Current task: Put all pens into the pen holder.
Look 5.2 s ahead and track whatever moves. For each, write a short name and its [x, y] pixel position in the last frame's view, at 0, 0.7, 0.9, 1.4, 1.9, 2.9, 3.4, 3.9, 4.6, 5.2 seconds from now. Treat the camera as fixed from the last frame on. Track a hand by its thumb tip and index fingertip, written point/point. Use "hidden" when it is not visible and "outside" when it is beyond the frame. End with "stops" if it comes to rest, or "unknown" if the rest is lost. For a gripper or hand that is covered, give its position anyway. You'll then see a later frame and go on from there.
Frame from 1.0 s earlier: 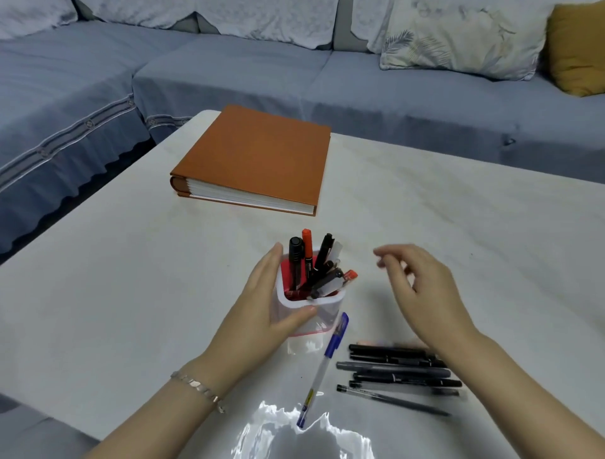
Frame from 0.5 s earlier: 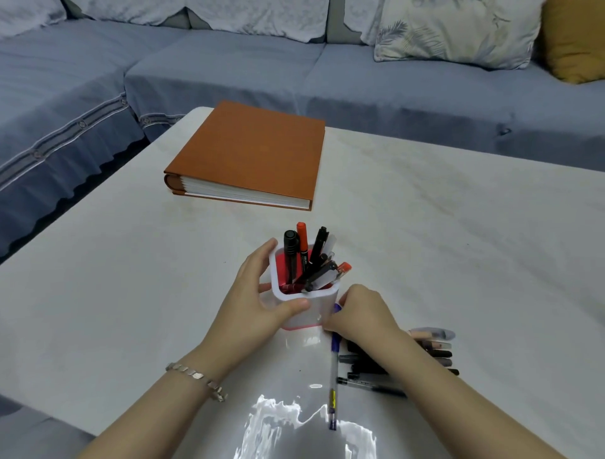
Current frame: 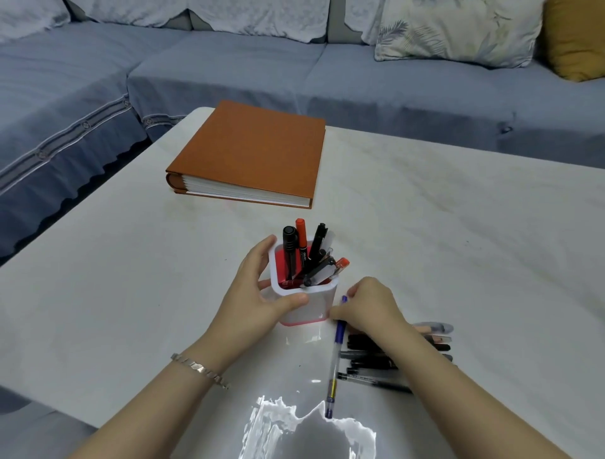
blue-capped pen: [337, 358] [331, 251] [350, 246] stops
black and peach pen pair: [416, 336] [416, 336] [416, 336] [417, 320] hidden hidden hidden hidden hidden hidden
gray and black marker pair: [373, 354] [373, 354] [373, 354] [373, 354] [373, 354] [373, 354] [404, 344] [407, 325] [374, 253] [319, 227]
left hand: [307, 293]/[279, 232] [334, 292]/[326, 242] [348, 290]/[307, 232] [356, 291]/[319, 233] [359, 293]/[319, 233] [358, 292]/[320, 232] [352, 292]/[324, 233] [354, 290]/[327, 230] [362, 232]/[369, 223] [335, 226]/[342, 212]
right hand: [333, 311]/[350, 309] [344, 235]/[330, 219] [399, 293]/[389, 272] [410, 331]/[407, 323] [436, 233]/[405, 238] [339, 221]/[343, 196] [414, 348]/[404, 321] [432, 334]/[426, 330] [387, 275]/[371, 287] [417, 325]/[411, 316]

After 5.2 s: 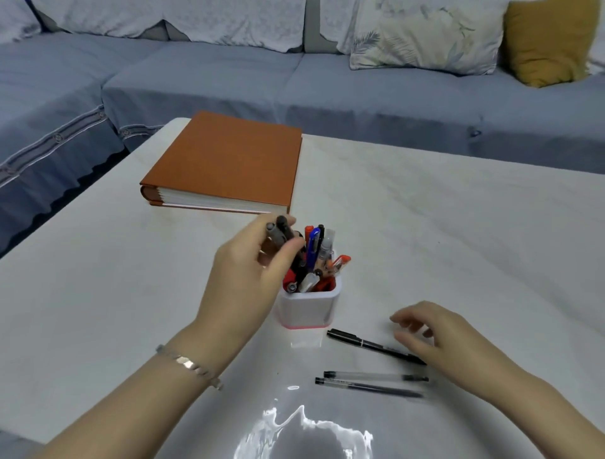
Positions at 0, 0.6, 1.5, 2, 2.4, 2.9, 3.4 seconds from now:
gray and black marker pair: [283, 238] [288, 275] stops
pair of clear gel pens: [373, 382] [373, 382] [373, 382] [373, 382] [382, 358] [398, 287] [323, 261]
left hand: [302, 235]/[306, 223] [298, 267]/[291, 222] [314, 292]/[287, 233] stops
right hand: [390, 327]/[384, 318] [378, 337]/[388, 342] [333, 257]/[323, 239] [397, 412]/[397, 363] [403, 357]/[415, 364] [412, 273]/[399, 288] [329, 250]/[317, 229]

